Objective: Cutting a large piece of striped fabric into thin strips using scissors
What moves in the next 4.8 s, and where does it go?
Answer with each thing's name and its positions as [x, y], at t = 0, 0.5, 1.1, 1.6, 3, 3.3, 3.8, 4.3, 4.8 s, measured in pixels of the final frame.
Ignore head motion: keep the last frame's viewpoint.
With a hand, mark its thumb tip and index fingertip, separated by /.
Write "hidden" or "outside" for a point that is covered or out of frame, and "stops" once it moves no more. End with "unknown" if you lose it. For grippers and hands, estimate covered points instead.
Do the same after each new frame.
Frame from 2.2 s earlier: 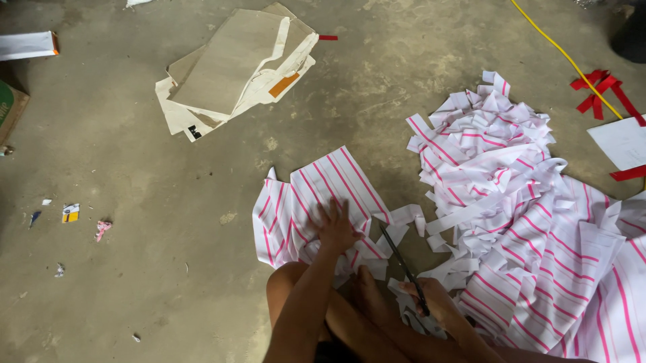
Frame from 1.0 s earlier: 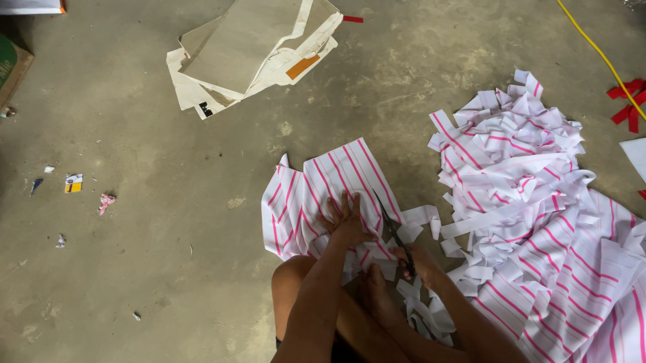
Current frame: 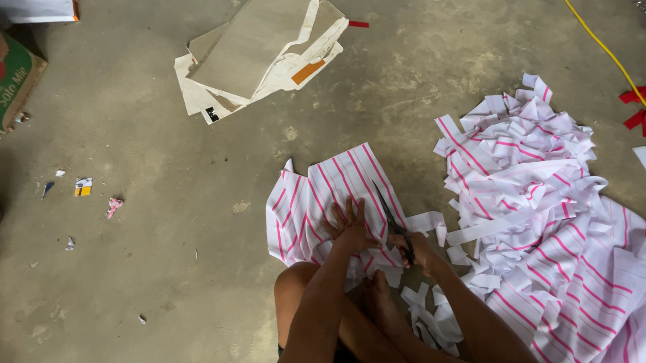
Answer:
black scissors: [396, 226] [393, 222] [387, 210] [381, 199] [377, 178] [426, 231] [446, 251] stops
pink-striped fabric strip: hidden hidden hidden hidden [379, 179] [379, 179] [381, 185] [410, 159] [500, 146]
left hand: [378, 246]/[360, 200] [380, 247]/[360, 200] [380, 247]/[360, 200] [381, 247]/[360, 200] [380, 247]/[361, 201] [379, 249]/[361, 201] [382, 230]/[375, 199] [432, 162]/[432, 158] [385, 231]/[391, 221]
right hand: [387, 238]/[397, 250] [386, 229]/[394, 243] [377, 218]/[389, 228] [375, 209]/[383, 217] [371, 190]/[380, 197] [417, 240]/[425, 252] [432, 257]/[440, 277] [430, 255]/[441, 275] [431, 259]/[439, 271]

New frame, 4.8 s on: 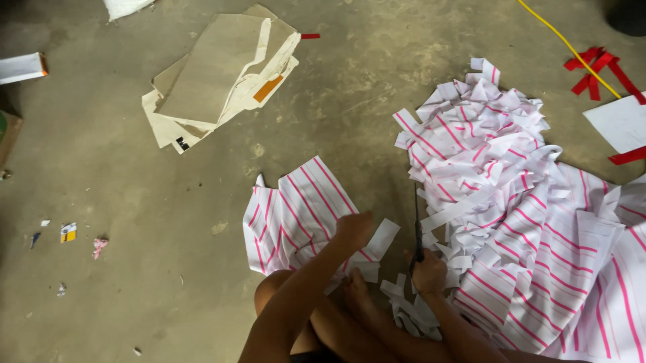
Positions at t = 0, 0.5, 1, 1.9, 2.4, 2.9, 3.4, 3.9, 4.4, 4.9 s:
black scissors: [419, 240] [419, 240] [419, 240] [418, 241] [417, 239] [418, 241] [417, 240] [410, 252] [406, 265] [395, 244]
left hand: [359, 231]/[365, 220] [359, 221]/[366, 208] [354, 245]/[357, 241] [359, 249]/[356, 249] [369, 248]/[364, 248] [362, 243]/[360, 245] [379, 229]/[381, 226] [362, 246]/[329, 205] stops
right hand: [407, 250]/[417, 261] [410, 247]/[421, 266] [408, 248]/[420, 265] [407, 249]/[420, 264] [405, 249]/[417, 265] [405, 248]/[418, 265] [417, 249]/[418, 267] [416, 267]/[418, 275] [403, 279]/[419, 288] [390, 258]/[401, 265]

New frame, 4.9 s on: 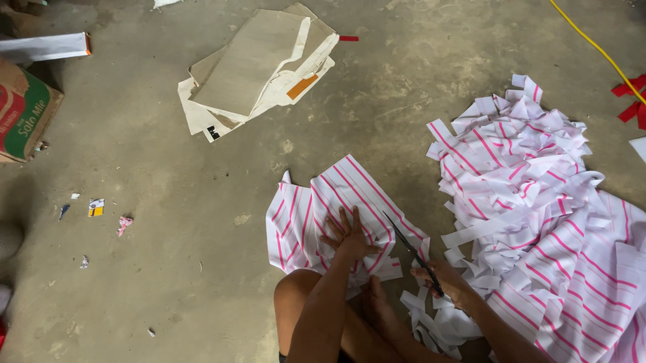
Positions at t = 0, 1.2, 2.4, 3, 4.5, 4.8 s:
black scissors: [417, 257] [408, 243] [383, 211] [375, 202] [388, 202] [432, 237]
right hand: [411, 271]/[421, 279] [404, 257]/[419, 264] [376, 221]/[388, 230] [368, 211]/[380, 219] [385, 217]/[395, 226] [426, 251]/[438, 261]

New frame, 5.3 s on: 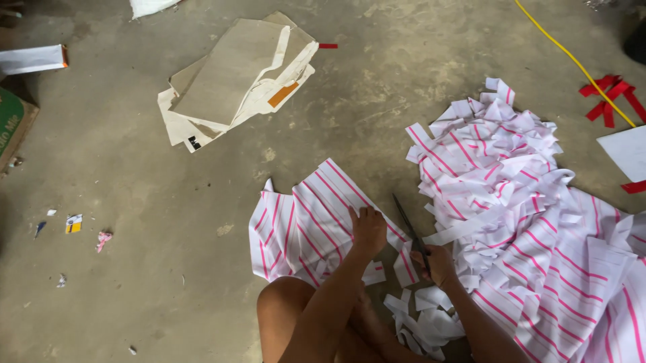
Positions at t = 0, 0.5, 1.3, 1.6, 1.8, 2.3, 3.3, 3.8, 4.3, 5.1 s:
black scissors: [415, 238] [418, 241] [416, 239] [414, 240] [414, 238] [413, 238] [401, 301] [397, 275] [395, 270] [389, 246]
pink-striped white fabric piece: [311, 224] [311, 224] [317, 231] [329, 229] [329, 227] [328, 221] stops
pink-striped fabric strip: [376, 212] [387, 185] [475, 165] stops
left hand: [381, 224]/[376, 218] [391, 183]/[389, 183] [389, 252]/[386, 249] [357, 221]/[355, 203] [335, 210]/[328, 193] [346, 192]/[344, 175] [379, 246]/[368, 222] [379, 257]/[362, 214] stops
right hand: [410, 253]/[420, 263] [411, 254]/[421, 263] [411, 254]/[420, 263] [415, 252]/[419, 262] [413, 252]/[418, 261] [410, 253]/[418, 261] [394, 314]/[402, 332] [389, 289]/[397, 302] [386, 284]/[395, 296] [381, 257]/[388, 269]

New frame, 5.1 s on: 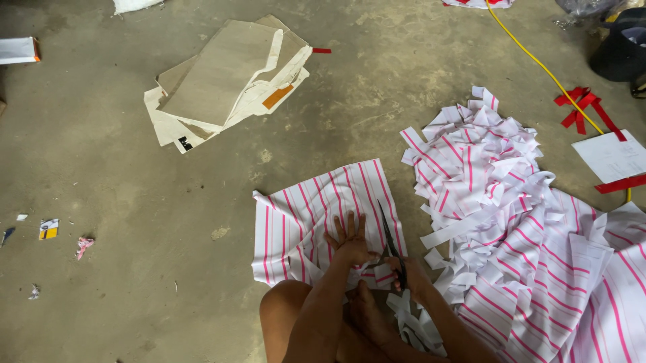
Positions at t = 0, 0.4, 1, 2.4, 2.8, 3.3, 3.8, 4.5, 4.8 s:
black scissors: [393, 247] [391, 242] [388, 227] [380, 196] [379, 190] [396, 201] [385, 183] [420, 243] [422, 244]
left hand: [379, 257]/[362, 215] [377, 256]/[361, 214] [375, 256]/[361, 215] [377, 255]/[361, 214] [376, 255]/[362, 215] [378, 255]/[362, 214] [378, 254]/[362, 214] [377, 255]/[362, 215] [395, 267]/[400, 249]
right hand: [385, 258]/[392, 270] [383, 254]/[390, 265] [378, 239]/[387, 249] [373, 206]/[381, 214] [373, 199]/[380, 207] [390, 213]/[398, 223] [381, 193]/[389, 203] [412, 256]/[417, 269] [411, 257]/[418, 270]

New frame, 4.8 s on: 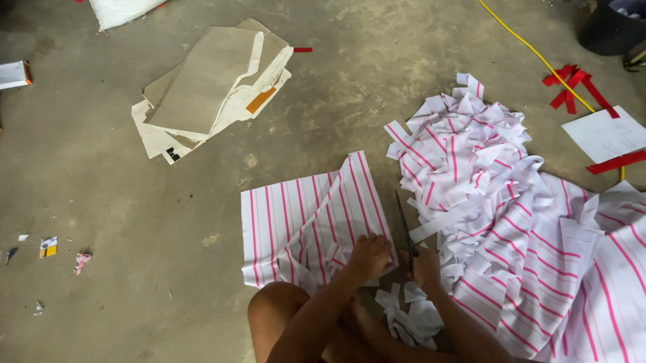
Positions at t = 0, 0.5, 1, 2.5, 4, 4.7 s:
black scissors: [409, 238] [409, 245] [407, 240] [408, 239] [399, 295] [382, 262]
pink-striped fabric strip: [381, 220] [416, 153] [453, 150] stops
left hand: [384, 263]/[388, 245] [445, 173]/[458, 153] [361, 265]/[358, 261] [370, 244]/[366, 242] [368, 247]/[345, 216] [369, 252]/[344, 214]
right hand: [398, 252]/[406, 264] [403, 255]/[407, 265] [403, 254]/[405, 264] [402, 255]/[407, 263] [394, 310]/[406, 324] [376, 279]/[384, 290]

